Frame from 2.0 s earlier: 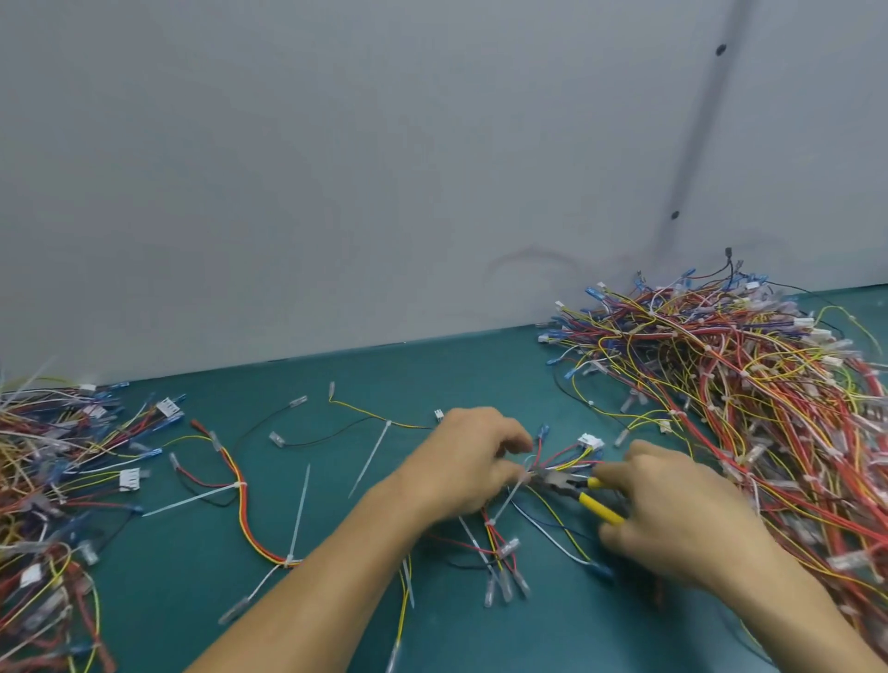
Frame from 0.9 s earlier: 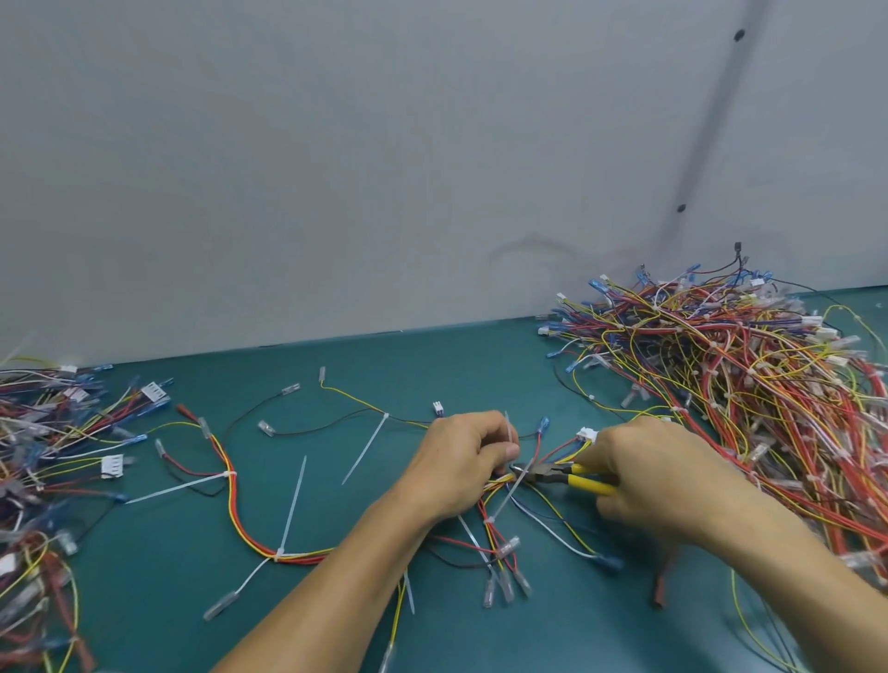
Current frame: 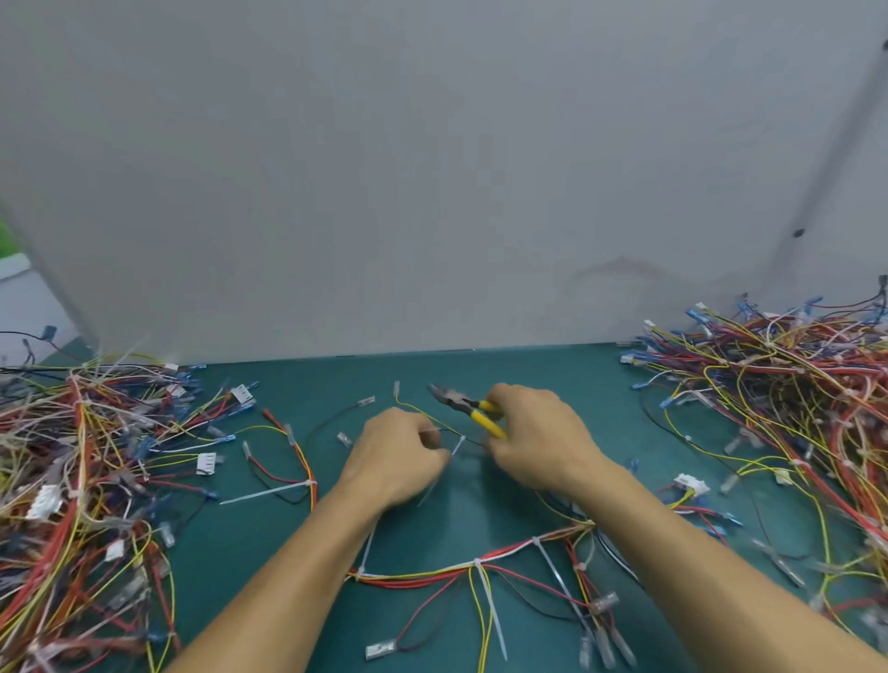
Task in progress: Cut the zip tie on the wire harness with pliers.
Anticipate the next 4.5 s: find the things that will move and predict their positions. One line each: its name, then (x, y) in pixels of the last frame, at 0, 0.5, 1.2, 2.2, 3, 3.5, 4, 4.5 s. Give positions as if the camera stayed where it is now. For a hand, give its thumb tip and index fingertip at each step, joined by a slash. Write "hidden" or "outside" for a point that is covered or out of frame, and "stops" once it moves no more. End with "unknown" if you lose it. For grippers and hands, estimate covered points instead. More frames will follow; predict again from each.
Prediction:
yellow-handled cutting pliers: (475, 409) (474, 420) (510, 456) (509, 454) (574, 419) (716, 595) (670, 602) (670, 602)
bunch of white zip tie tails: hidden hidden (440, 428) (437, 427) (387, 383) (486, 440) (602, 507) (600, 504)
left hand: (435, 444)/(439, 447) (467, 452)/(473, 440) (451, 430)/(456, 440) (453, 428)/(456, 440) (413, 403)/(431, 408) (597, 543)/(609, 532) (609, 533)/(607, 542) (607, 531)/(603, 538)
right hand: (492, 429)/(492, 415) (488, 449)/(480, 436) (535, 453)/(521, 441) (532, 453)/(519, 443) (586, 433)/(582, 429) (732, 613)/(757, 619) (677, 600)/(690, 602) (670, 599)/(685, 598)

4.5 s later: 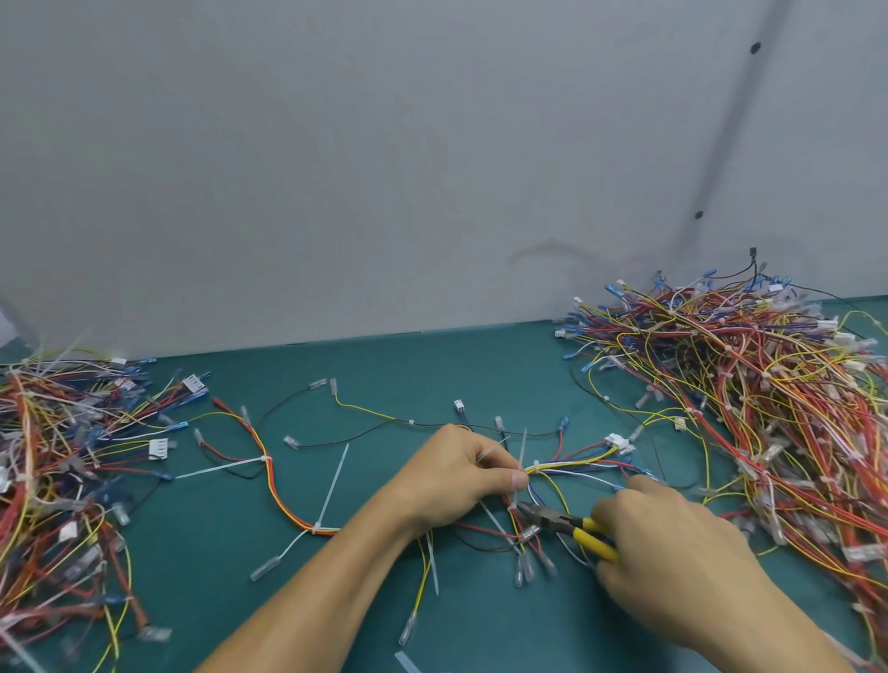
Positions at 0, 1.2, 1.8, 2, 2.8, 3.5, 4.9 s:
yellow-handled cutting pliers: (574, 527) (581, 502) (576, 483) (562, 482) (532, 481) (527, 484) (505, 497)
bunch of white zip tie tails: (522, 454) (438, 422) (473, 486) (458, 456) (452, 449) (449, 446) (394, 495)
left hand: (527, 475)/(524, 483) (445, 456)/(453, 444) (489, 474)/(464, 492) (477, 465)/(464, 484) (466, 460)/(460, 478) (468, 458)/(461, 477) (421, 549)/(422, 509)
right hand: (573, 524)/(588, 524) (594, 516)/(596, 502) (590, 493)/(607, 505) (573, 480)/(565, 463) (550, 479)/(546, 481) (546, 475)/(550, 477) (525, 496)/(516, 480)

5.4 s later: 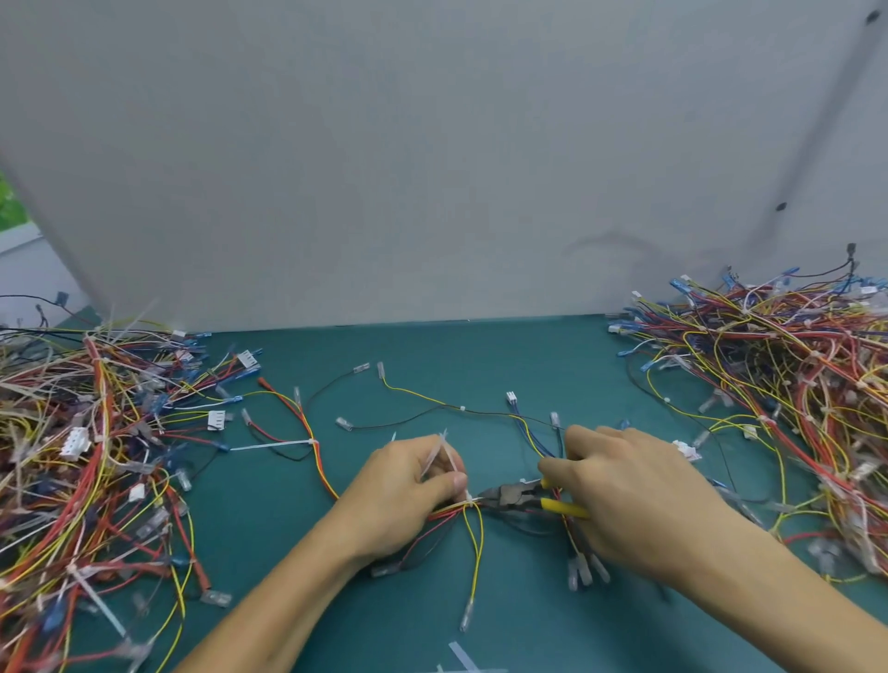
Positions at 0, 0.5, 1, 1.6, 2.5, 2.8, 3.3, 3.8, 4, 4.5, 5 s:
yellow-handled cutting pliers: (541, 497) (534, 489) (531, 494) (529, 498) (482, 512) (473, 499) (449, 504) (436, 512) (438, 512) (435, 489) (507, 520)
red and yellow wire harness: (468, 502) (467, 503) (468, 505) (467, 507) (475, 522) (467, 517) (446, 523) (442, 526) (444, 526) (449, 520) (518, 546)
bunch of white zip tie tails: (434, 458) (437, 458) (436, 459) (437, 457) (347, 428) (374, 450) (359, 456) (361, 456) (364, 457) (354, 426) (297, 415)
left hand: (458, 477)/(458, 484) (461, 477)/(461, 487) (461, 477)/(460, 487) (466, 477)/(461, 489) (376, 445)/(375, 444) (398, 477)/(390, 485) (388, 475)/(380, 484) (386, 476)/(378, 484) (396, 470)/(373, 487) (363, 425)/(356, 452) (300, 447)/(313, 434)
right hand: (565, 483)/(554, 475) (557, 481)/(557, 477) (561, 490)/(562, 486) (563, 490)/(562, 491) (483, 521)/(488, 507) (474, 503)/(492, 495) (476, 503)/(473, 496) (469, 507)/(474, 504) (470, 504)/(466, 495) (438, 493)/(452, 482) (509, 525)/(525, 512)

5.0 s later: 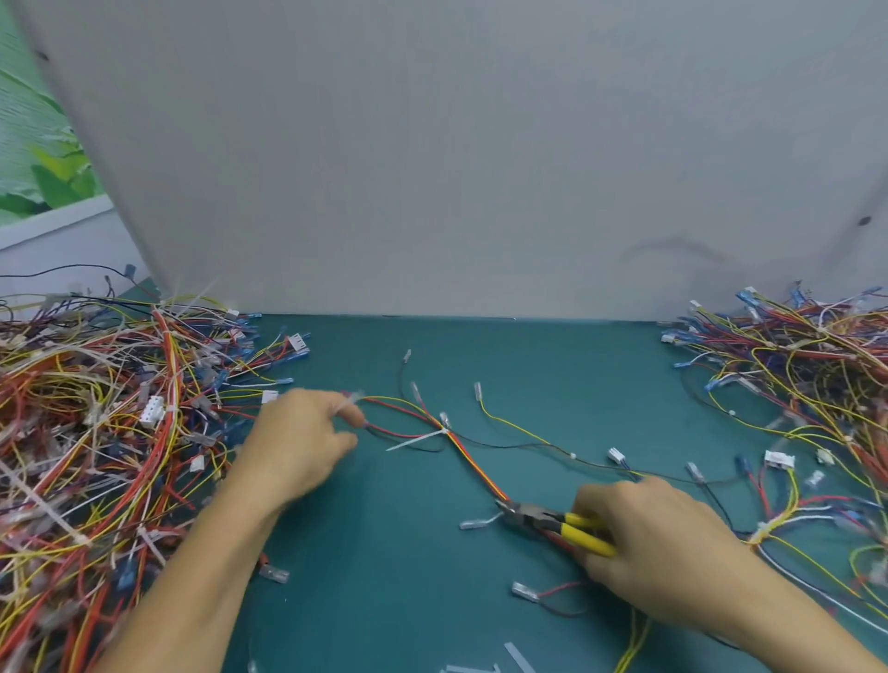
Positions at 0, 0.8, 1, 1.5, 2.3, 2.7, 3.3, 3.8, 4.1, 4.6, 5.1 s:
yellow-handled cutting pliers: (562, 525) (572, 516) (534, 497) (512, 507) (505, 498) (505, 501) (620, 457) (721, 487) (737, 490) (739, 335) (680, 316)
red and yellow wire harness: (572, 552) (615, 637) (615, 639) (611, 640) (601, 637) (592, 636) (639, 644) (639, 644) (637, 640) (595, 502) (547, 463)
bunch of white zip tie tails: (351, 401) (440, 438) (447, 437) (440, 448) (438, 447) (437, 447) (518, 471) outside outside hidden hidden
left hand: (352, 432)/(365, 421) (445, 454)/(452, 465) (456, 448)/(449, 458) (457, 453)/(450, 466) (461, 452)/(449, 465) (459, 450)/(449, 465) (509, 485)/(489, 513) outside (516, 511)/(449, 545) (452, 359)/(460, 364) (438, 352)/(451, 338)
right hand: (565, 531)/(581, 519) (560, 553)/(596, 534) (527, 514)/(554, 504) (527, 517)/(540, 512) (536, 501)/(540, 501) (536, 505)/(530, 503) (638, 477)/(653, 481) (729, 503)/(763, 521) (719, 488)/(782, 513) (700, 360)/(722, 343) (627, 332)/(633, 334)

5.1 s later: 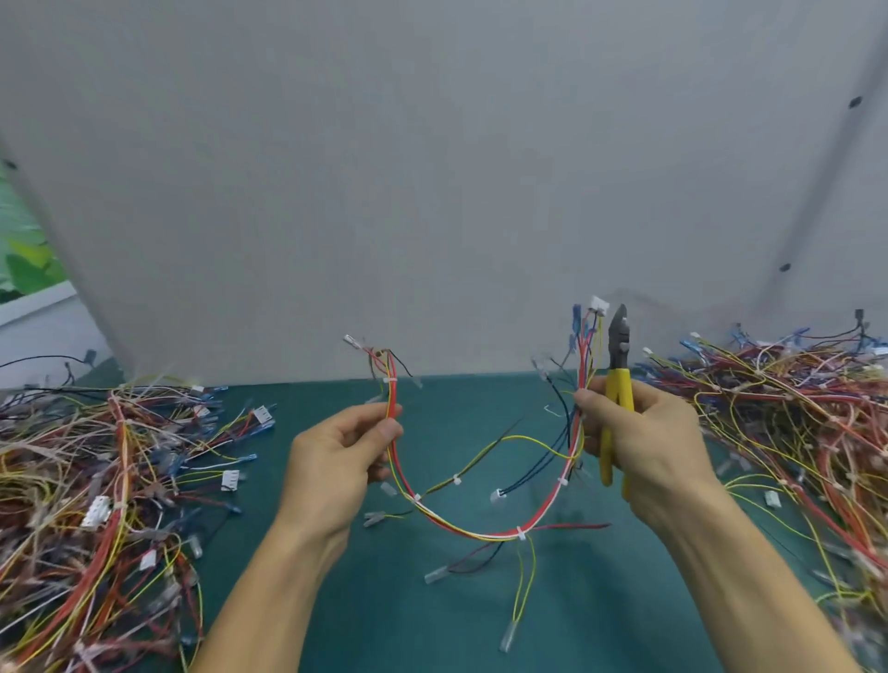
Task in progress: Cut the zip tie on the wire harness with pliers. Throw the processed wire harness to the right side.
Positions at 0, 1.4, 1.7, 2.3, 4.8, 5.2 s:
yellow-handled cutting pliers: (619, 375) (599, 383) (595, 380) (529, 378) hidden hidden
red and yellow wire harness: (499, 537) (492, 545) (494, 545) (481, 558) hidden (834, 522)
left hand: (395, 424)/(404, 411) (400, 432)/(405, 398) (403, 438)/(388, 401) (512, 455)/(527, 444) unknown
right hand: (574, 392)/(579, 395) (554, 413)/(562, 403) (548, 423)/(557, 402) (488, 412)/(502, 408) unknown

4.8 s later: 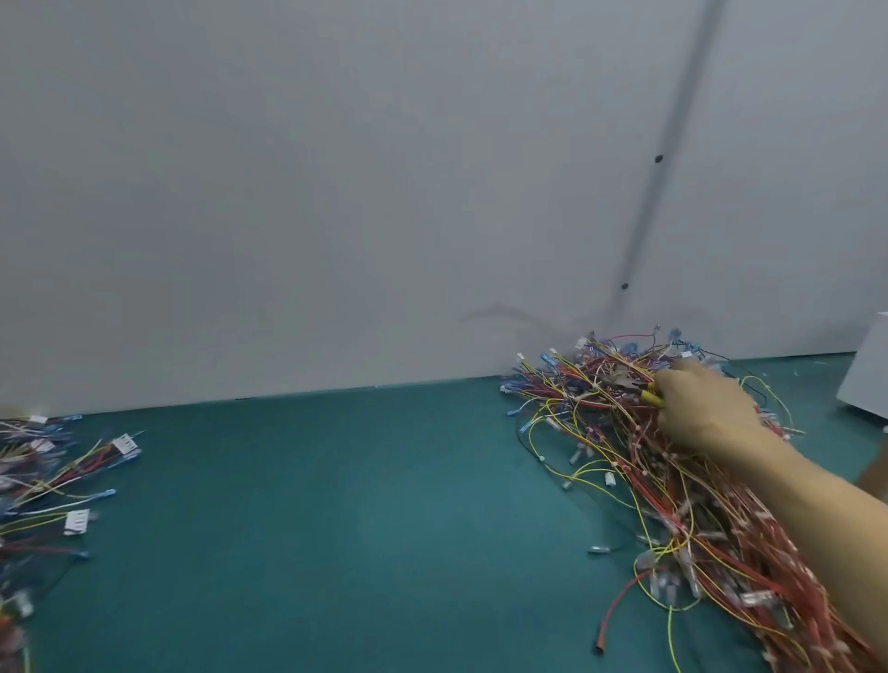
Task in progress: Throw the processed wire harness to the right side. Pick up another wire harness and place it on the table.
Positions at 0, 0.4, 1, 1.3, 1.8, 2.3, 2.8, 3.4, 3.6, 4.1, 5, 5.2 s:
yellow-handled cutting pliers: hidden hidden hidden (383, 530) (378, 531) (378, 532) (337, 488) (143, 429) (178, 413) (334, 296) (298, 353) (309, 367)
red and yellow wire harness: hidden hidden outside outside outside outside (190, 593) (203, 597) (215, 591) (303, 498) (318, 552) (328, 558)

